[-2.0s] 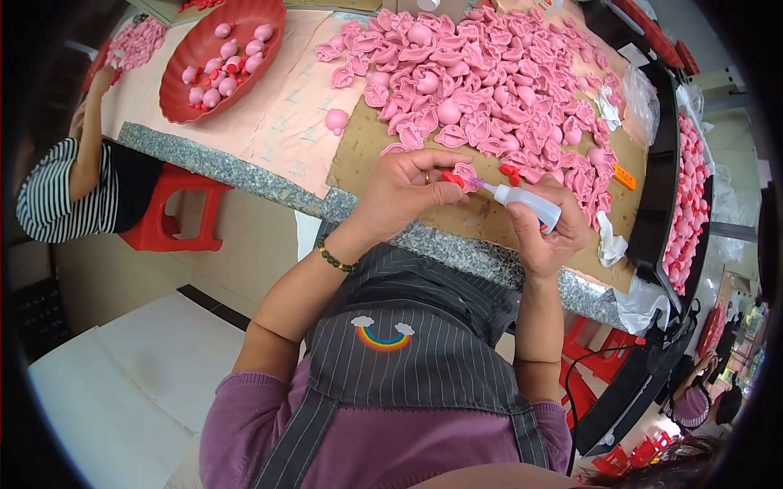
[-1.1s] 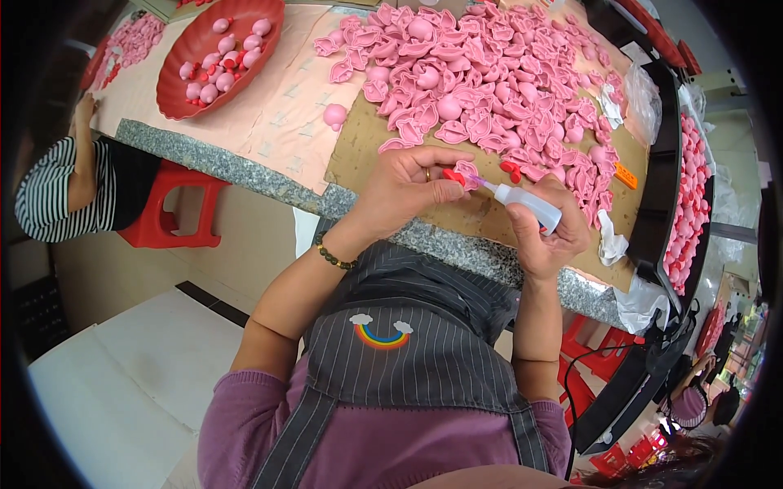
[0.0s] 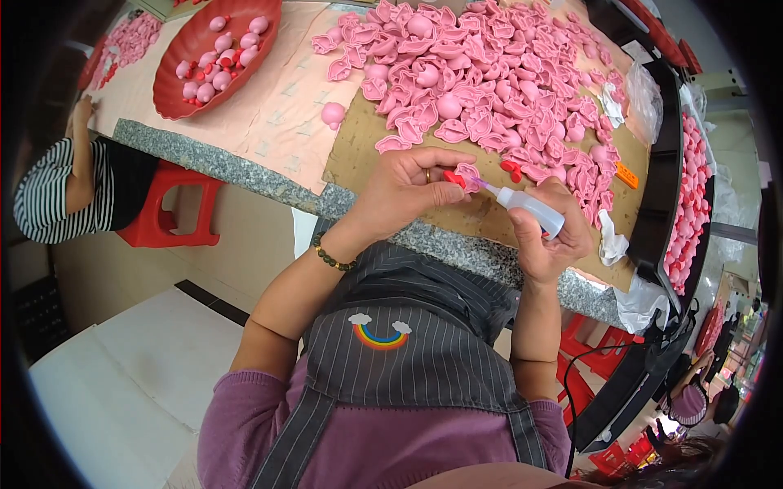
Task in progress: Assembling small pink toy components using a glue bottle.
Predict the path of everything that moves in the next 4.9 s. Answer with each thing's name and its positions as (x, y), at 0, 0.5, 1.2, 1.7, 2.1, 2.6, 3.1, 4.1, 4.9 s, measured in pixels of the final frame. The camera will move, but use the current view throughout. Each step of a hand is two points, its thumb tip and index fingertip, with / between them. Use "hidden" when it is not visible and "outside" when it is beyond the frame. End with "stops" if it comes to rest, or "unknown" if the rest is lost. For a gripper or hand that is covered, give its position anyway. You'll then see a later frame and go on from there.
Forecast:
pink toy body half with red feet: (464, 177) (465, 181) (464, 179) (461, 174) (458, 170) (454, 164) stops
left hand: (460, 193)/(471, 161) (463, 196)/(475, 163) (462, 194)/(473, 160) (458, 190)/(468, 155) (456, 185)/(462, 150) (451, 177)/(456, 146) (452, 176)/(457, 143) (454, 178)/(461, 144) (444, 167)/(457, 140)
right hand: (511, 207)/(531, 194) (513, 206)/(532, 193) (518, 202)/(535, 190) (524, 198)/(536, 192) (519, 198)/(535, 191) (517, 200)/(535, 191) (523, 199)/(535, 193) (517, 206)/(529, 197) (523, 202)/(535, 195)

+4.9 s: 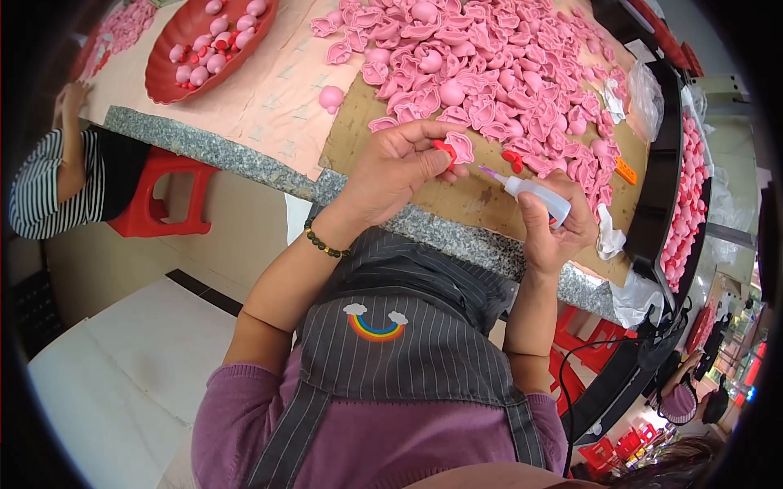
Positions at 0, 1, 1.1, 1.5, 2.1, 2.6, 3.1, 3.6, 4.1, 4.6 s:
small glue bottle with purple nozzle: (538, 198) (538, 200) (540, 200) (541, 201) (535, 201) (542, 201) (566, 196) (614, 210) (616, 118) (612, 165)
pink toy body half with red feet: (455, 149) (458, 154) (457, 153) (461, 158) (462, 160) (465, 166) (468, 165) (455, 166) (456, 164) (457, 157)
left hand: (445, 155)/(459, 128) (449, 163)/(463, 135) (449, 163)/(463, 132) (457, 180)/(469, 139) (457, 181)/(470, 142) (459, 188)/(472, 149) (459, 182)/(472, 144) (447, 180)/(458, 146) (447, 179)/(458, 146) (449, 173)/(461, 141)
right hand: (526, 192)/(537, 186) (525, 198)/(536, 189) (528, 199)/(539, 190) (527, 200)/(539, 189) (521, 199)/(532, 188) (527, 199)/(540, 187) (564, 202)/(567, 186) (595, 198)/(609, 199) (601, 110)/(605, 103) (576, 152)/(583, 138)

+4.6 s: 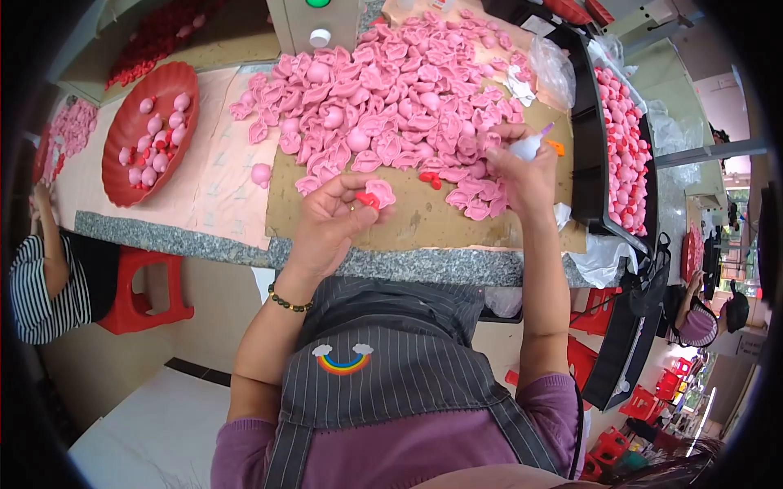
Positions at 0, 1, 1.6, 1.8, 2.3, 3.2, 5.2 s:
small glue bottle with purple nozzle: (526, 148) (447, 235) (449, 239) (454, 235) (474, 244) (461, 243) (447, 259)
pink toy body half with red feet: (377, 194) (397, 199) (392, 194) (397, 196) (402, 211) (411, 223) (412, 243)
pink rounded toy shell half: hidden (416, 218) (416, 217) (421, 217) (437, 220) (423, 220) (420, 237)
left hand: (373, 211)/(377, 180) (389, 215)/(391, 185) (381, 206)/(392, 180) (384, 209)/(394, 181) (394, 222)/(403, 196) (401, 229)/(413, 204) (407, 246)/(410, 227)
right hand: (488, 149)/(492, 134) (416, 226)/(420, 204) (422, 228)/(427, 218) (422, 228)/(429, 218) (436, 236)/(448, 214) (419, 235)/(435, 220) (405, 255)/(423, 225)

